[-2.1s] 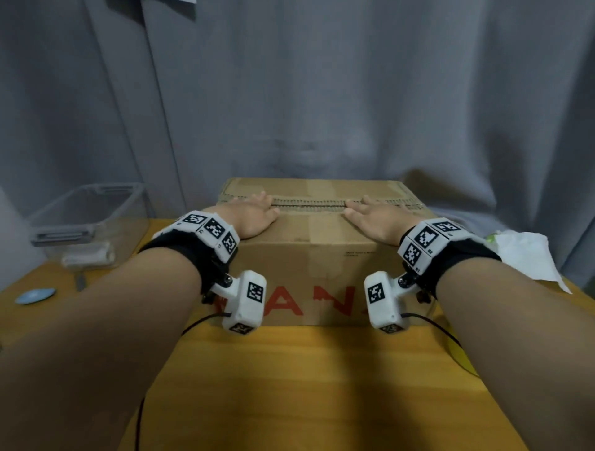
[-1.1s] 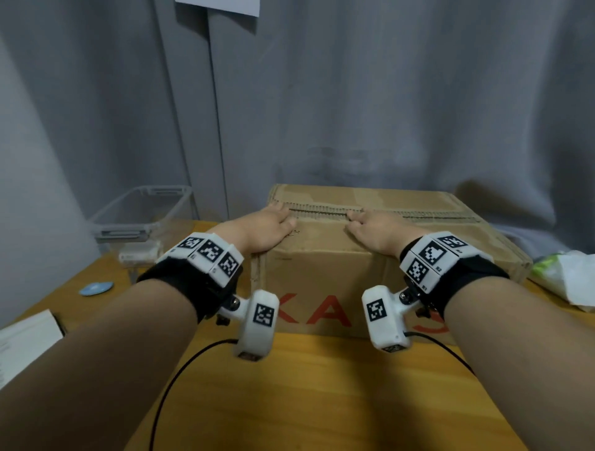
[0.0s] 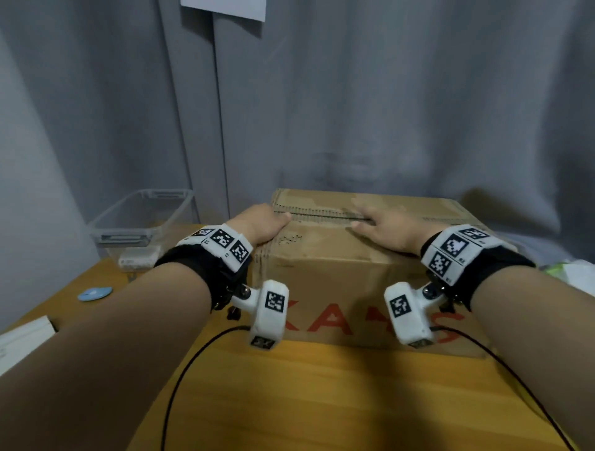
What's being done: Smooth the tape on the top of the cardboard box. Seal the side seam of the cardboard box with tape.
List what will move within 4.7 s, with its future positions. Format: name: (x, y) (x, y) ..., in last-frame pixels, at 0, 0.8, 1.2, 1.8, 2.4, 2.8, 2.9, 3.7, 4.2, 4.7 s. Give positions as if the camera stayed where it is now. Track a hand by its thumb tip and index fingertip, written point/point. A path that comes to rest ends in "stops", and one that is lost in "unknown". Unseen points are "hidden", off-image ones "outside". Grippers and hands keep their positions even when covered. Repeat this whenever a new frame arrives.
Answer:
brown cardboard box: (375, 268) (375, 268) (388, 307) (386, 324) (369, 328) (393, 302) (395, 296) (384, 296) stops
orange and blue tape dispenser with tape roll: (560, 397) (560, 397) (560, 397) (560, 397) hidden hidden hidden (554, 384) outside outside
left hand: (294, 212)/(281, 226) (452, 261)/(431, 240) (519, 353)/(496, 281) (460, 339)/(439, 311) (416, 399)/(418, 300) (380, 338)/(407, 271) (387, 328)/(407, 265) (467, 341)/(422, 282) (482, 299)/(441, 276) (524, 319)/(507, 254)
right hand: (348, 222)/(349, 201) (456, 261)/(466, 265) (511, 277)/(493, 260) (523, 343)/(478, 285) (447, 379)/(430, 291) (433, 323)/(448, 287) (432, 318)/(446, 277) (554, 352)/(571, 320) outside (578, 276)/outside

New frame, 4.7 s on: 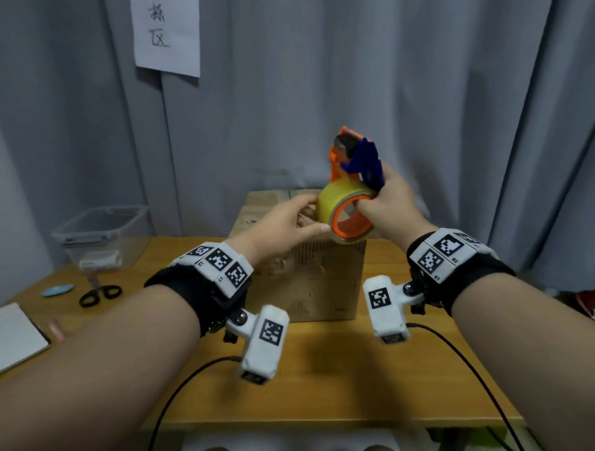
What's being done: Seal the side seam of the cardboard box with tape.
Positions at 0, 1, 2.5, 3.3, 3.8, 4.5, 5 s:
orange and blue tape dispenser with tape roll: (351, 189) (290, 189) (292, 227) (285, 232) stops
left hand: (330, 225)/(327, 198) (259, 164)/(262, 171) (221, 224)/(216, 237) (223, 238)/(216, 252) (229, 246)/(222, 264) (220, 238)/(213, 253) (233, 247)/(229, 270)
right hand: (353, 202)/(354, 165) (301, 202)/(304, 171) (289, 212)/(260, 191) (287, 226)/(257, 209) stops

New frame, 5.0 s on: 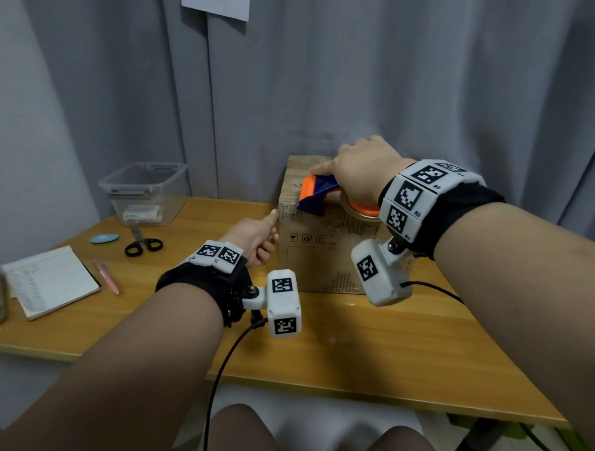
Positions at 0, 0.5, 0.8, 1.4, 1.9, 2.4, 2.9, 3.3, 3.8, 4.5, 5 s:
brown cardboard box: (335, 228) (335, 228) (335, 228) (335, 228) (335, 228) (335, 228) (352, 224) (326, 223) stops
orange and blue tape dispenser with tape roll: (340, 197) (338, 197) (338, 197) (342, 195) (343, 194) (375, 190) (378, 198) (344, 197) (369, 191) (396, 203) (401, 204)
left hand: (278, 208)/(275, 231) (261, 170)/(270, 180) (263, 181)/(281, 196) (286, 217)/(292, 190) (289, 207)/(295, 191) (291, 211)/(293, 196) (315, 216)/(317, 193) (290, 209)/(296, 193) (280, 206)/(280, 199) (308, 223)/(306, 193) (332, 217)/(330, 199)
right hand: (342, 186)/(309, 170) (344, 184)/(306, 167) (338, 187)/(305, 168) (338, 185)/(306, 163) (346, 187)/(311, 162) (359, 176)/(327, 160) (368, 190)/(335, 171) (325, 193)/(311, 169) (360, 173)/(322, 162) (391, 192)/(354, 179) (393, 191)/(359, 171)

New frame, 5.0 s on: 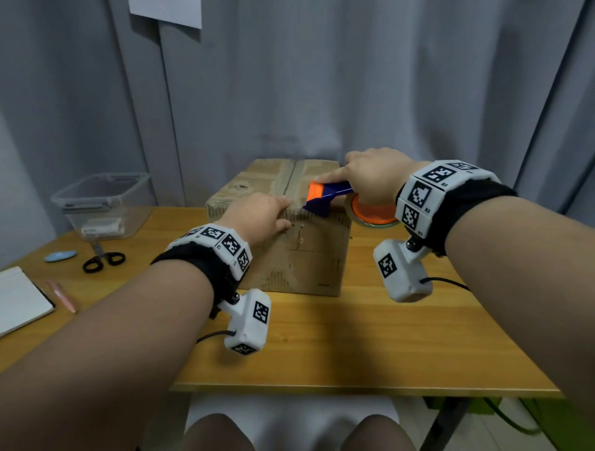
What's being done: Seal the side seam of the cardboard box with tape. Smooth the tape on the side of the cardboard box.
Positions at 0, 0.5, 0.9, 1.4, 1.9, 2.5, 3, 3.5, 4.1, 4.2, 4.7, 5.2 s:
brown cardboard box: (282, 228) (284, 225) (295, 227) stops
orange and blue tape dispenser with tape roll: (351, 203) (381, 203) (380, 205) (385, 211) (390, 201) (446, 216) (440, 230) (446, 229) (432, 252) (421, 254) (409, 258) (417, 262)
left hand: (290, 219)/(288, 202) (296, 221)/(302, 194) (309, 224)/(308, 195) (329, 223)/(328, 199) (327, 221)/(326, 198) (348, 227)/(335, 202) (356, 225)/(338, 198) (353, 225)/(341, 194) (354, 226)/(342, 194) (354, 226)/(342, 194) (353, 228)/(342, 193) (356, 230)/(343, 194)
right hand: (342, 190)/(311, 173) (374, 189)/(337, 174) (372, 190)/(339, 175) (384, 199)/(344, 179) (387, 189)/(349, 169) (445, 221)/(417, 185) (441, 242)/(420, 203) (444, 242)/(430, 201) (434, 234)/(394, 219) (425, 240)/(384, 226) (410, 246)/(382, 237) (416, 261)/(413, 234)

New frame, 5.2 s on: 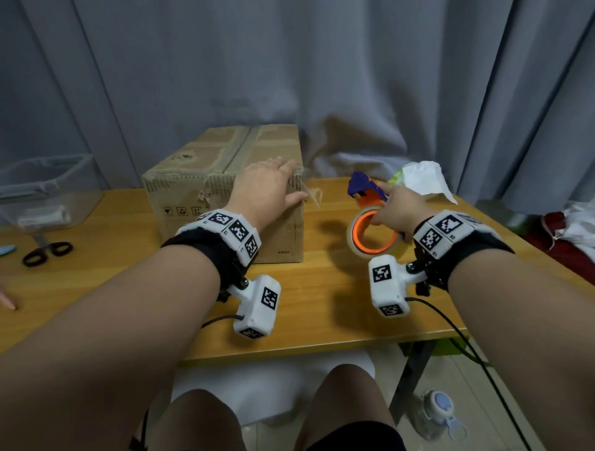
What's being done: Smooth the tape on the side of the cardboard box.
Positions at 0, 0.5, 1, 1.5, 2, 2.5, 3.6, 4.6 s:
orange and blue tape dispenser with tape roll: (373, 219) (369, 249) (366, 249) stops
left hand: (308, 191)/(293, 155) (312, 191)/(294, 155) (247, 190)/(245, 159) (203, 198)/(195, 168) (199, 197)/(200, 166) (196, 194)/(200, 168) (204, 161)/(207, 183) (207, 193)/(211, 163)
right hand: (373, 218)/(369, 191) (361, 222)/(382, 203) (262, 189)/(257, 156) (259, 182)/(255, 165) (213, 181)/(213, 178) (209, 181)/(209, 181) (211, 175)/(201, 166) (213, 183)/(236, 171)

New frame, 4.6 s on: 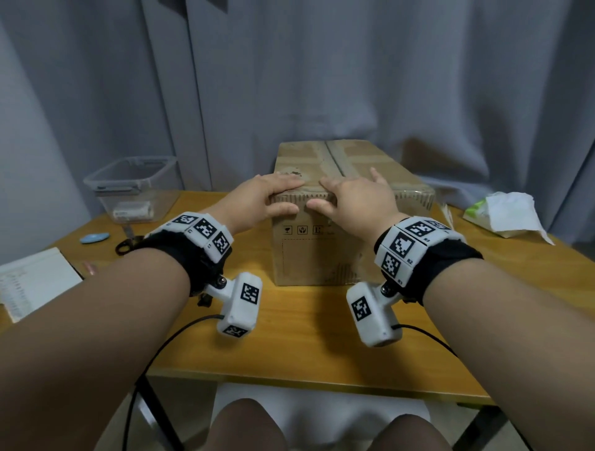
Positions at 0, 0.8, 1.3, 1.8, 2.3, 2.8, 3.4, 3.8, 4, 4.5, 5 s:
left hand: (297, 208)/(302, 178) (303, 181)/(285, 188) (305, 223)/(281, 188) (333, 175)/(325, 187) (344, 203)/(327, 182) (360, 188)/(356, 180) (369, 203)/(354, 178) (399, 194)/(398, 182) (401, 205)/(399, 182) (410, 197)/(397, 184) (414, 204)/(413, 186)
right hand: (306, 199)/(324, 188) (315, 191)/(327, 182) (311, 205)/(329, 188) (349, 223)/(340, 175) (364, 218)/(366, 184) (387, 204)/(390, 207) (407, 215)/(401, 209) (406, 215)/(423, 173) (408, 218)/(436, 178) (437, 211)/(435, 204) (442, 231)/(430, 226)

